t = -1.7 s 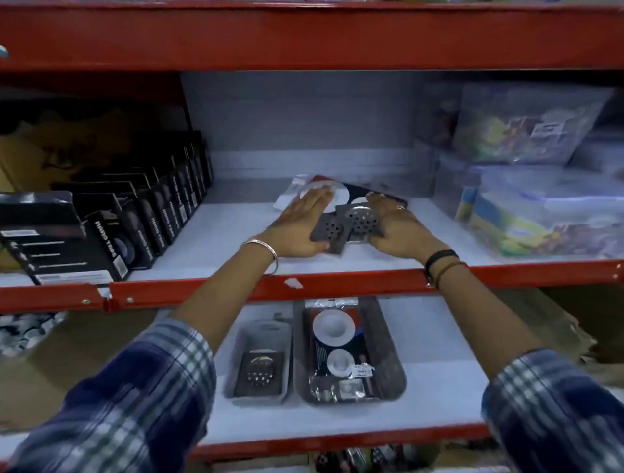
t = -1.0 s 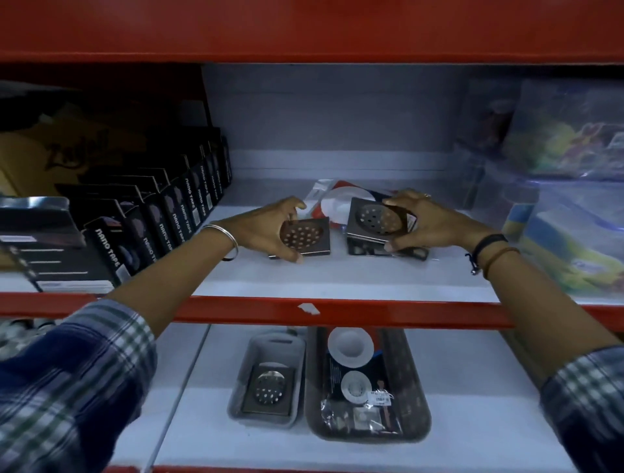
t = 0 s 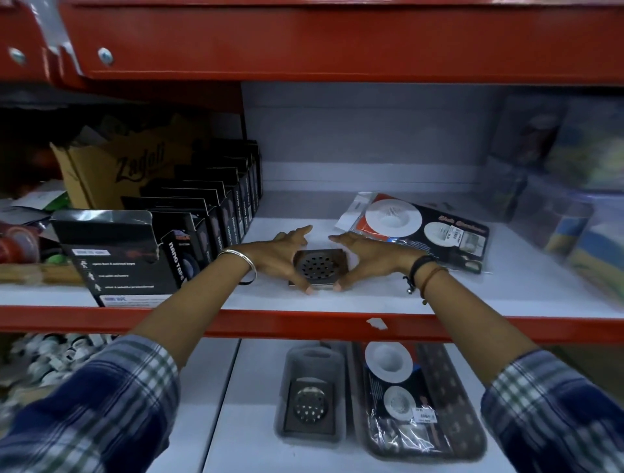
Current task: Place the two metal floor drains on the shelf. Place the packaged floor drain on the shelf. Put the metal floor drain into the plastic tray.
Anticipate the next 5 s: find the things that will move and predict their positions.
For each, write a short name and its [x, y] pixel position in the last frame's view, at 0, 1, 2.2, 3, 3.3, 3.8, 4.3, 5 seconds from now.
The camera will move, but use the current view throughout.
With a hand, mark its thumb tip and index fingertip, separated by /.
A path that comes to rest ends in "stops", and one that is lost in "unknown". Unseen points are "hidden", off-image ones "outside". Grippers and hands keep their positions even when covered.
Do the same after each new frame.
square metal floor drain: [321, 266] [328, 267] [328, 267] [321, 249] [331, 384] [309, 395] [306, 410] [306, 410]
packaged white floor drain strainers: [419, 228] [429, 223] [436, 252] stops
left hand: [314, 290]/[312, 226] [397, 227]/[369, 203] [315, 262]/[304, 229] [268, 279]/[255, 234] [268, 280]/[255, 236] [266, 280]/[251, 239] [265, 283]/[251, 240] [268, 287]/[259, 242]
right hand: [333, 285]/[329, 236] [458, 234]/[468, 245] [352, 272]/[358, 240] [325, 278]/[321, 230] [356, 445]/[320, 348] [314, 426]/[314, 368] [311, 425]/[313, 380] [317, 294]/[324, 251]

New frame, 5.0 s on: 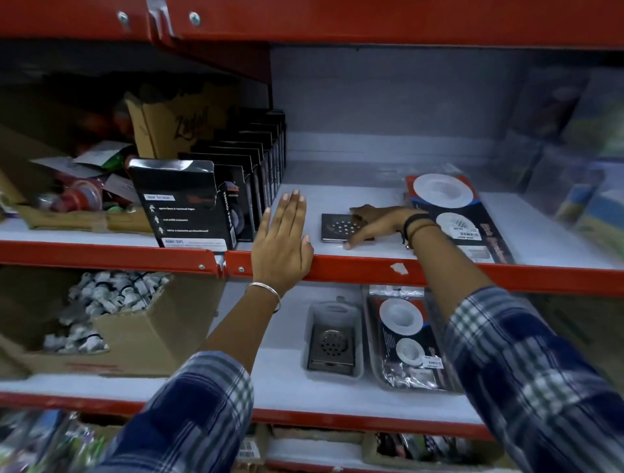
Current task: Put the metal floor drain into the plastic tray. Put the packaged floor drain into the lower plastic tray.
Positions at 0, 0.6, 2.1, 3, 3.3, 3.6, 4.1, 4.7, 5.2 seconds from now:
square metal floor drain: [343, 228] [362, 298] [339, 352] stops
packaged white floor drain strainers: [452, 215] [452, 215] [454, 214] [471, 254] [468, 371] [457, 416] [449, 356] [456, 358] hidden
packaged white floor drain strainers: hidden hidden hidden hidden [459, 229] [459, 229] [459, 229] [462, 212] [480, 340]
left hand: [304, 236]/[297, 196] [303, 236]/[295, 198] [444, 202]/[419, 168] [442, 293]/[423, 254] [472, 455]/[435, 381] outside/[441, 455] [427, 346]/[428, 333] [438, 227]/[417, 210] [458, 407]/[451, 384]
right hand: [344, 246]/[349, 212] [369, 340]/[353, 281] [475, 239]/[472, 224] [546, 278]/[538, 278] [554, 421]/[533, 389] [528, 466]/[520, 433] [497, 344]/[491, 335] [498, 217]/[501, 224] [549, 365]/[559, 373]

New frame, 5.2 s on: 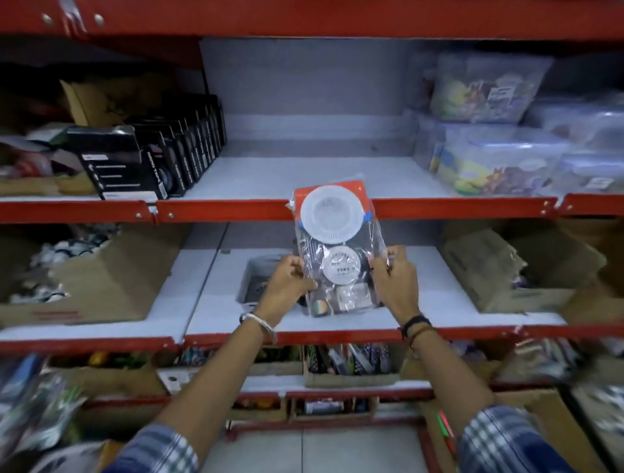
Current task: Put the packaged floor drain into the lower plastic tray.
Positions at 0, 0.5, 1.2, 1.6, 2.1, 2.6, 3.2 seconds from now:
packaged white floor drain strainers: [337, 247] [332, 302] [338, 277] [338, 277] [338, 277] [338, 277] [332, 269]
left hand: [315, 287]/[308, 271] [311, 328]/[300, 308] [274, 292]/[275, 281] [254, 305]/[259, 278] [254, 305]/[259, 275] [279, 276]/[278, 259] [324, 286]/[318, 276]
right hand: [376, 255]/[382, 260] [374, 313]/[372, 309] [306, 281]/[306, 270] [269, 304]/[271, 278] [271, 300]/[275, 279] [305, 270]/[315, 255] [356, 280]/[357, 274]

